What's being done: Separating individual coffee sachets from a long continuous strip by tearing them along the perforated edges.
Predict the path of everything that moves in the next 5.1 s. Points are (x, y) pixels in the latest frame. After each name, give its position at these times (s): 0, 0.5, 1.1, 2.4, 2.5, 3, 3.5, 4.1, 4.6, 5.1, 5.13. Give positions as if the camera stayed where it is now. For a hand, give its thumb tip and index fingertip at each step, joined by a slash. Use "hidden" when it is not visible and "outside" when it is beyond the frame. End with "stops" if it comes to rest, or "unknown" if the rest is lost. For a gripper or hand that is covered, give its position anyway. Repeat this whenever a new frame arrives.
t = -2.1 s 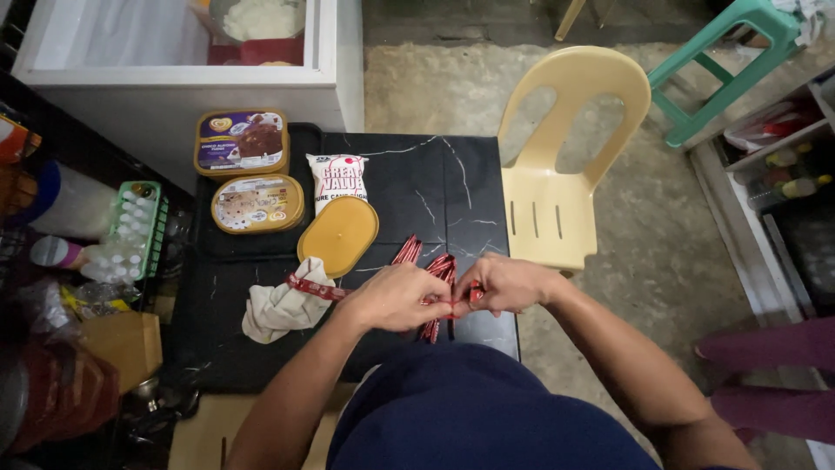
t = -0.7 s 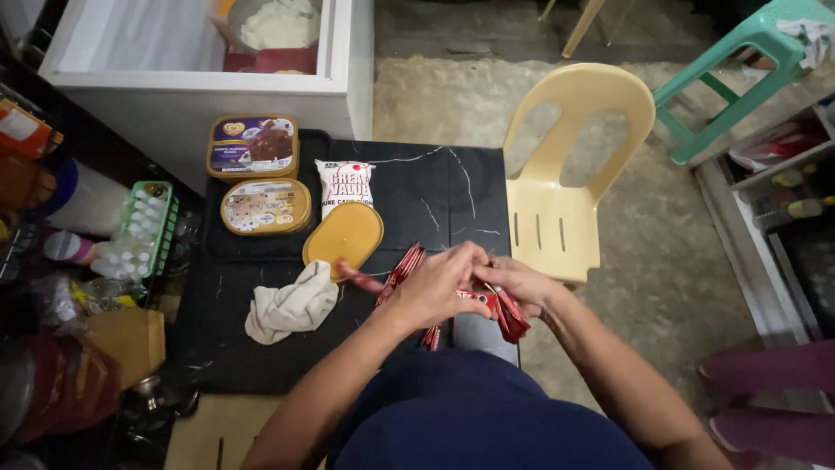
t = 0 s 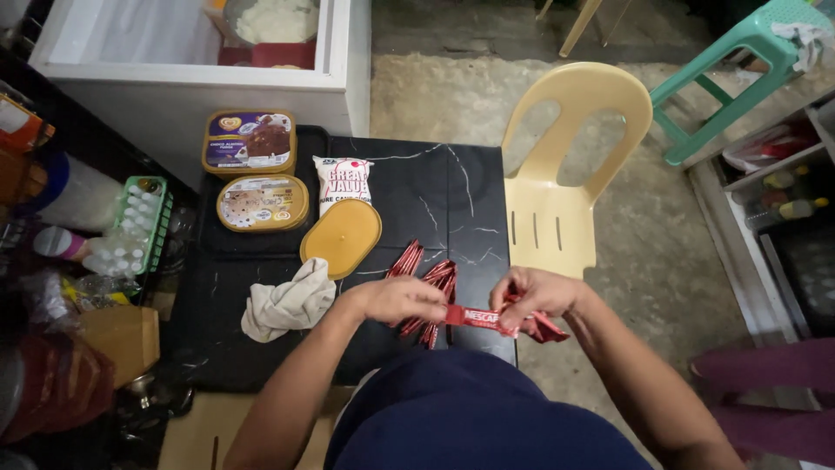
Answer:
red Nescafe sachet strip: (457, 315) (439, 302) (448, 318) (473, 331) (480, 344) (475, 338) (389, 291) (441, 296) (446, 284) (439, 294) (439, 296)
bunch of separated red coffee sachets: (538, 324) (530, 291) (502, 309) (521, 336) (529, 346) (533, 341) (565, 304) (495, 314) (541, 293) (498, 299) (497, 299)
left hand: (439, 312)/(442, 315) (436, 315)/(449, 303) (449, 319)/(444, 317) (475, 340)/(473, 331) (475, 354)/(474, 345) (471, 356)/(474, 347) (421, 297)/(416, 295) (466, 317)/(450, 264) (421, 289)/(423, 291) (436, 300)/(433, 294) (436, 301)/(433, 295)
right hand: (504, 327)/(501, 325) (507, 274)/(490, 265) (461, 323)/(455, 318) (484, 337)/(481, 338) (487, 350)/(481, 351) (491, 355)/(484, 355) (530, 286)/(528, 294) (458, 312)/(459, 305) (507, 285)/(507, 277) (456, 308)/(445, 290) (456, 307)/(447, 292)

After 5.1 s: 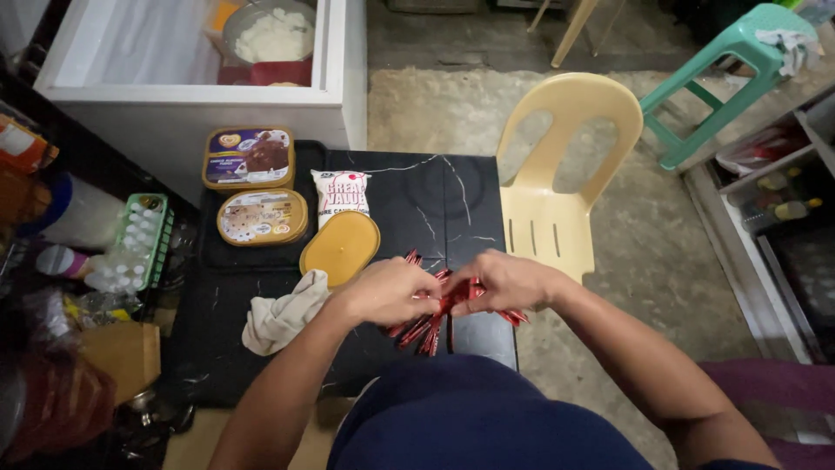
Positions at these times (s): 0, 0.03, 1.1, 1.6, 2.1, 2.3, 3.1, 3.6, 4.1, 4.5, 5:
red Nescafe sachet strip: (440, 303) (440, 304) (455, 294) (464, 318) (423, 312) (420, 290) (439, 306) (441, 313) (438, 312) (438, 298) (430, 273)
bunch of separated red coffee sachets: (498, 307) (497, 307) (503, 320) (523, 337) (596, 364) (532, 318) (514, 323) (487, 297) (490, 318) (485, 311) (468, 291)
left hand: (437, 309)/(433, 303) (437, 310)/(433, 304) (456, 298)/(455, 298) (468, 318)/(462, 318) (414, 327)/(407, 317) (455, 332)/(457, 312) (460, 333)/(442, 277) (436, 322)/(439, 316) (443, 314)/(429, 307) (441, 298)/(434, 302) (438, 266)/(441, 272)
right hand: (457, 316)/(446, 299) (457, 315)/(447, 301) (467, 301)/(460, 303) (482, 322)/(481, 324) (555, 348)/(554, 349) (498, 279)/(492, 280) (479, 318)/(469, 315) (458, 286)/(454, 283) (457, 315)/(445, 310) (459, 295)/(445, 289) (449, 262)/(446, 270)

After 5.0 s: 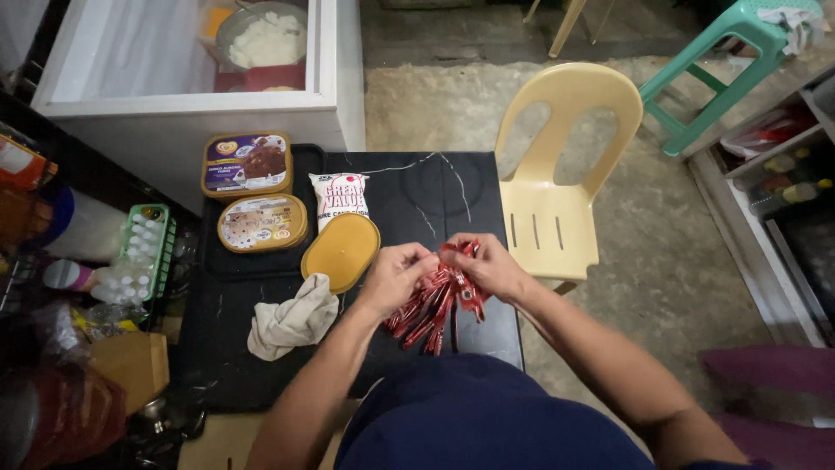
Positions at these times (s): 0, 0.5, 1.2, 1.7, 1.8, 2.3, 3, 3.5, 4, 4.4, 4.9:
red Nescafe sachet strip: (428, 272) (387, 291) (443, 283) (453, 308) (452, 306) (440, 304) (445, 322) (442, 285) (444, 283) (383, 270) hidden
bunch of separated red coffee sachets: (467, 287) (530, 280) (489, 300) (517, 312) (524, 308) (499, 307) (493, 326) (472, 304) (505, 312) (499, 287) (444, 275)
left hand: (436, 264)/(439, 270) (394, 260)/(397, 257) (479, 305)/(466, 230) (446, 321)/(439, 305) (433, 315)/(427, 315) (434, 311)/(446, 298) (445, 318)/(438, 313) (442, 272)/(442, 277) (434, 282)/(431, 286) (382, 264)/(385, 263) (428, 276)/(427, 267)
right hand: (446, 259)/(444, 267) (506, 255)/(498, 257) (464, 257)/(456, 267) (485, 303)/(476, 291) (494, 300)/(484, 288) (461, 300)/(454, 292) (458, 317)/(447, 307) (453, 277)/(449, 281) (484, 288)/(482, 292) (506, 255)/(495, 261) (453, 257)/(442, 272)

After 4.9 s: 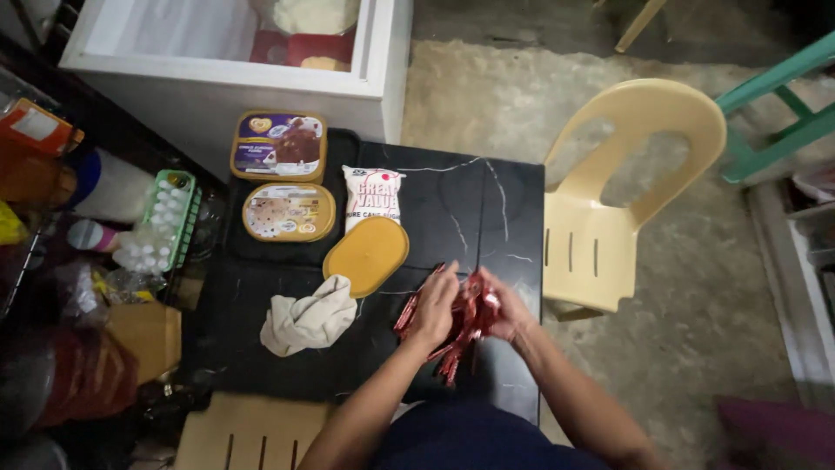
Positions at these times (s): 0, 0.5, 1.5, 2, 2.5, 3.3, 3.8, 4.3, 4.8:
bunch of separated red coffee sachets: (480, 304) (458, 236) (425, 224) stops
long red Nescafe sachet strip: (412, 309) (412, 309) (419, 303) (401, 295) (421, 335) (313, 342) (330, 335) (342, 342) (323, 353)
left hand: (454, 283)/(453, 272) (408, 319)/(404, 314) (408, 340)/(404, 332) (423, 324)/(410, 276) (399, 306)/(408, 280) (458, 326)/(457, 315) (459, 341)/(455, 341) (460, 336)/(456, 342) (457, 321)/(455, 309)
right hand: (483, 267)/(469, 281) (463, 211)/(463, 217) (468, 324)/(470, 312) (441, 309)/(436, 279) (480, 320)/(479, 294) (485, 336)/(465, 324) (466, 353)/(459, 344) (475, 342)/(464, 348) (467, 312)/(468, 311)

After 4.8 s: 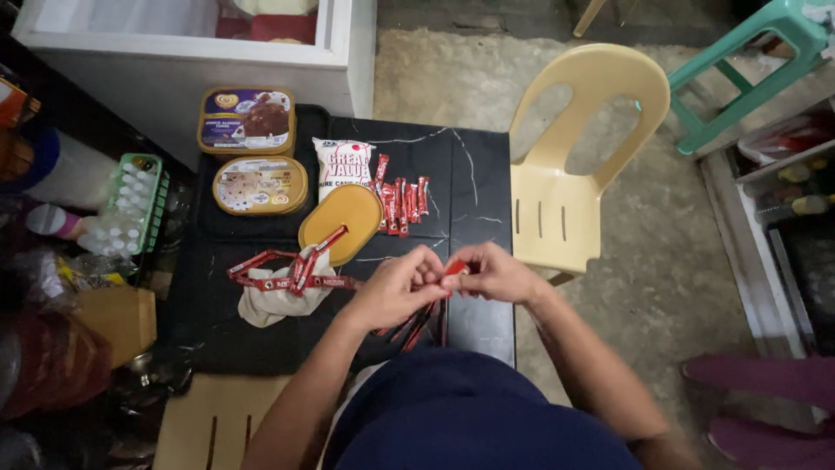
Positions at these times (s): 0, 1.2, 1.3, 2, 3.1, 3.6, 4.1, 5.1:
handful of separated red coffee sachets: (454, 268) (482, 303) (466, 291) (462, 263) (452, 278) (454, 289) (512, 260) (458, 268)
left hand: (442, 290)/(439, 279) (432, 305)/(428, 300) (435, 307)/(431, 303) (446, 292)/(439, 267) (425, 308)/(425, 304) (429, 299)/(427, 302) (397, 273)/(400, 271) (434, 310)/(431, 301)
right hand: (451, 282)/(452, 281) (445, 308)/(442, 307) (445, 313)/(442, 313) (448, 271)/(447, 274) (447, 299)/(436, 284) (442, 299)/(435, 304) (500, 233)/(494, 243) (449, 286)/(448, 282)

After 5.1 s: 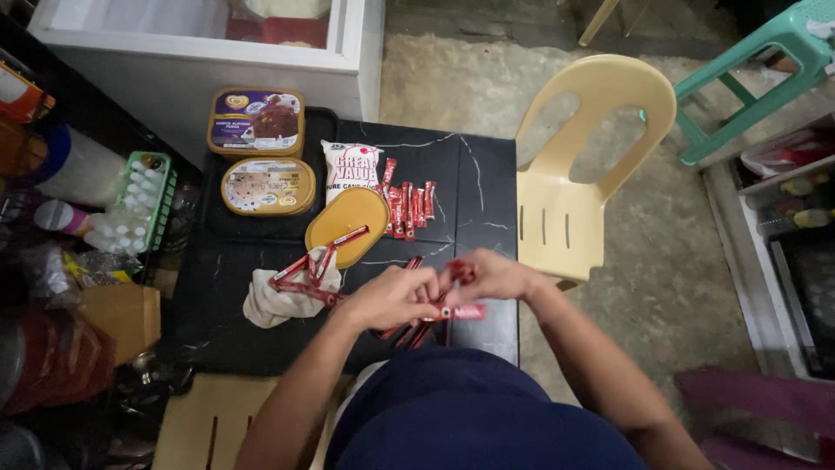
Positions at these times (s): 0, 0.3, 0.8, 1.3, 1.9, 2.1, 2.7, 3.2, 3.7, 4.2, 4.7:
long red Nescafe sachet strip: (317, 281) (314, 280) (315, 277) (315, 275) (326, 274) (330, 278) (330, 280) (323, 275) (338, 275) (355, 259) (362, 263)
handful of separated red coffee sachets: (461, 273) (453, 285) (458, 296) (469, 268) (498, 256) (480, 254) (450, 296) (487, 276) (473, 288) (510, 264) (462, 301)
left hand: (436, 314)/(433, 305) (428, 318)/(428, 308) (433, 314)/(428, 311) (435, 299)/(432, 285) (417, 303)/(416, 295) (425, 309)/(426, 299) (428, 311)/(425, 309) (412, 270)/(415, 278) (434, 305)/(435, 278) (418, 304)/(416, 297) (428, 311)/(423, 307)
right hand: (451, 290)/(450, 286) (445, 317)/(441, 311) (446, 324)/(438, 320) (454, 269)/(454, 276) (480, 270)/(486, 278) (464, 250)/(464, 255) (439, 316)/(442, 321) (465, 267)/(460, 273) (447, 299)/(450, 293) (483, 265)/(483, 261) (439, 311)/(436, 311)

